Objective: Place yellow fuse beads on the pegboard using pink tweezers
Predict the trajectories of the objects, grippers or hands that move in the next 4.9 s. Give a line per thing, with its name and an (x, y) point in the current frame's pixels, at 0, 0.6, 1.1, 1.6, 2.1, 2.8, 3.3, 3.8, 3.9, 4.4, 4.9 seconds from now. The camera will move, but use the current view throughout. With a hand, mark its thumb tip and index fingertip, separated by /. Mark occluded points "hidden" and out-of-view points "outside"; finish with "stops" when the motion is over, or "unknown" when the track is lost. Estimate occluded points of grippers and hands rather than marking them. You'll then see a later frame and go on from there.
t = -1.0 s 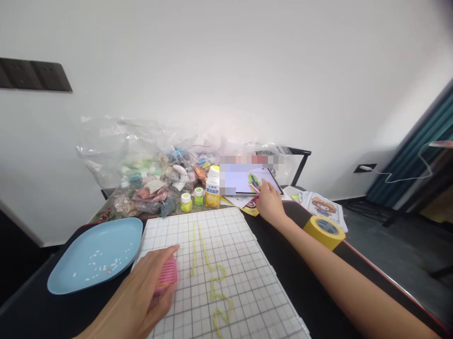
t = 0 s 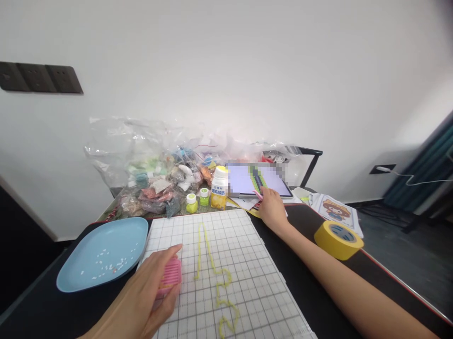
pink tweezers: (260, 196) (266, 181) (261, 196) (252, 178) (256, 197) (265, 189) (261, 196) (258, 197) (258, 197) (261, 194) (257, 197)
left hand: (169, 281)/(182, 250) (169, 282)/(181, 249) (169, 279)/(179, 248) (167, 277)/(179, 248) (169, 278)/(179, 250) (169, 279)/(178, 250) (170, 278)/(180, 249) (170, 280)/(184, 253) stops
right hand: (253, 198)/(257, 190) (256, 184)/(260, 178) (255, 198)/(259, 191) (248, 182)/(253, 176) (250, 199)/(253, 191) (257, 192)/(261, 185) (259, 199)/(262, 191) (254, 198)/(256, 189) stops

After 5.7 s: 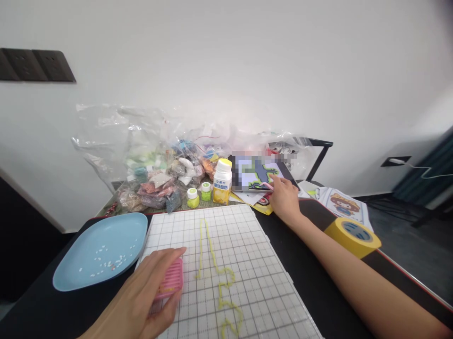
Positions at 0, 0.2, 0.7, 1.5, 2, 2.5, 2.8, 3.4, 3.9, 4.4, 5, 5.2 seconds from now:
pink tweezers: (269, 186) (265, 188) (264, 192) (234, 220) (220, 252) (199, 274) (196, 274) (194, 275) (196, 276) (202, 265) (213, 253) (218, 247)
pink ridged bead tray: (171, 278) (171, 276) (171, 277) (168, 273) (171, 276) (177, 292) (178, 297) (179, 299) (179, 300) (166, 277) (163, 272) (165, 273)
left hand: (172, 285)/(182, 252) (172, 285)/(181, 251) (171, 285)/(181, 251) (181, 285)/(175, 242) (179, 287)/(180, 249) (191, 309)/(182, 253) (189, 316)/(178, 253) (188, 318)/(178, 253) (186, 318)/(178, 254) (175, 287)/(178, 247) (171, 278)/(178, 245) (172, 279)/(181, 249)
right hand: (263, 188)/(267, 179) (260, 189)/(264, 179) (259, 190)/(262, 181) (226, 224)/(236, 227) (224, 255)/(216, 255) (214, 278)/(195, 274) (214, 280)/(190, 273) (209, 281)/(188, 273) (217, 281)/(195, 278) (216, 267)/(203, 266) (223, 254)/(216, 257) (227, 247)/(218, 248)

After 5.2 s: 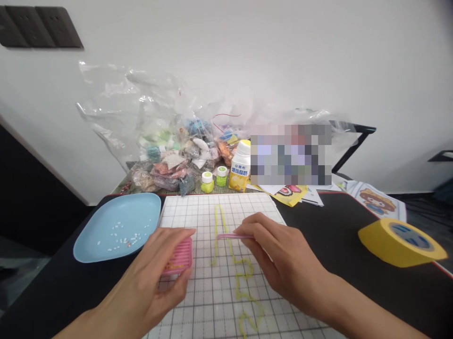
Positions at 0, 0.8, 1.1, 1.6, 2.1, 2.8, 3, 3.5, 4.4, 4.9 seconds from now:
pink tweezers: (236, 236) (236, 249) (235, 251) (234, 251) (233, 253) (241, 239) (239, 244) (226, 269) (218, 293) (283, 208)
pink ridged bead tray: (178, 257) (182, 256) (183, 258) (182, 261) (182, 261) (181, 271) (180, 274) (181, 281) (180, 270) (177, 265)
left hand: (186, 263)/(195, 234) (184, 268)/(212, 266) (185, 270)/(211, 271) (185, 269)/(204, 247) (185, 272)/(201, 246) (185, 276)/(203, 246) (184, 282)/(203, 253) (186, 289)/(207, 278) (192, 288)/(201, 297) (193, 284)/(199, 294)
right hand: (247, 237)/(237, 237) (241, 247)/(238, 252) (239, 250)/(235, 253) (239, 252)/(235, 256) (239, 253)/(235, 259) (247, 241)/(243, 243) (244, 247)/(239, 249) (235, 273)/(227, 272) (238, 287)/(227, 290) (277, 206)/(275, 207)

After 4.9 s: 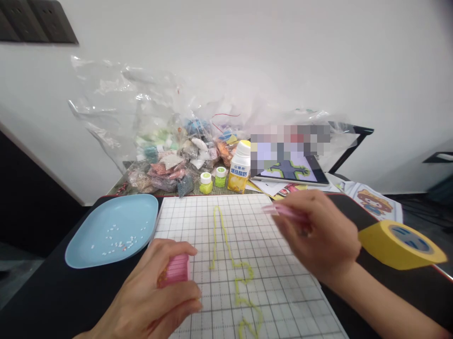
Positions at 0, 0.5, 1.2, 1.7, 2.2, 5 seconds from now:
pink tweezers: (285, 211) (299, 174) (286, 176) (286, 175) (296, 174) (217, 306)
left hand: (191, 291)/(197, 301) (192, 282)/(196, 295) (192, 282)/(197, 294) (190, 279)/(197, 292) (189, 278)/(198, 290) unknown
right hand: (278, 209)/(276, 210) (295, 176)/(291, 172) (291, 184)/(283, 167) (292, 185)/(283, 168) (297, 180)/(288, 165) (241, 291)/(231, 297)

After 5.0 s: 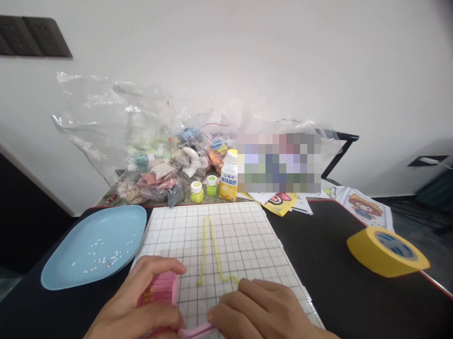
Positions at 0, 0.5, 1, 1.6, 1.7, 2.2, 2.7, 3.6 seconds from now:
pink tweezers: (200, 330) (202, 328) (210, 319) (219, 310) (223, 304) (229, 279) stops
pink ridged bead tray: hidden hidden (155, 292) (157, 293) (156, 292) (165, 287) (168, 288) (169, 287)

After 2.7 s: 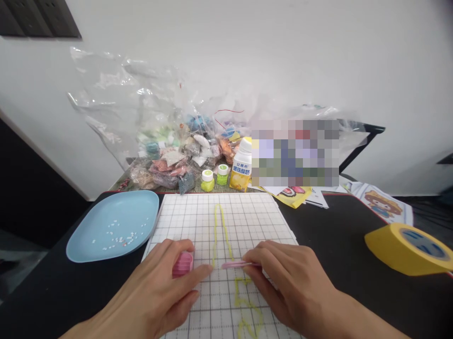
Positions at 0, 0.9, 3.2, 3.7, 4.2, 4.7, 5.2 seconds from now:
pink tweezers: (241, 265) (241, 264) hidden (249, 250) (244, 252) (230, 253) (239, 252)
right hand: (249, 266)/(247, 270) (248, 265)/(247, 270) (261, 331)/(248, 316) (254, 253)/(253, 255) (248, 253)/(246, 258) (236, 253)/(237, 261) (244, 252)/(242, 258)

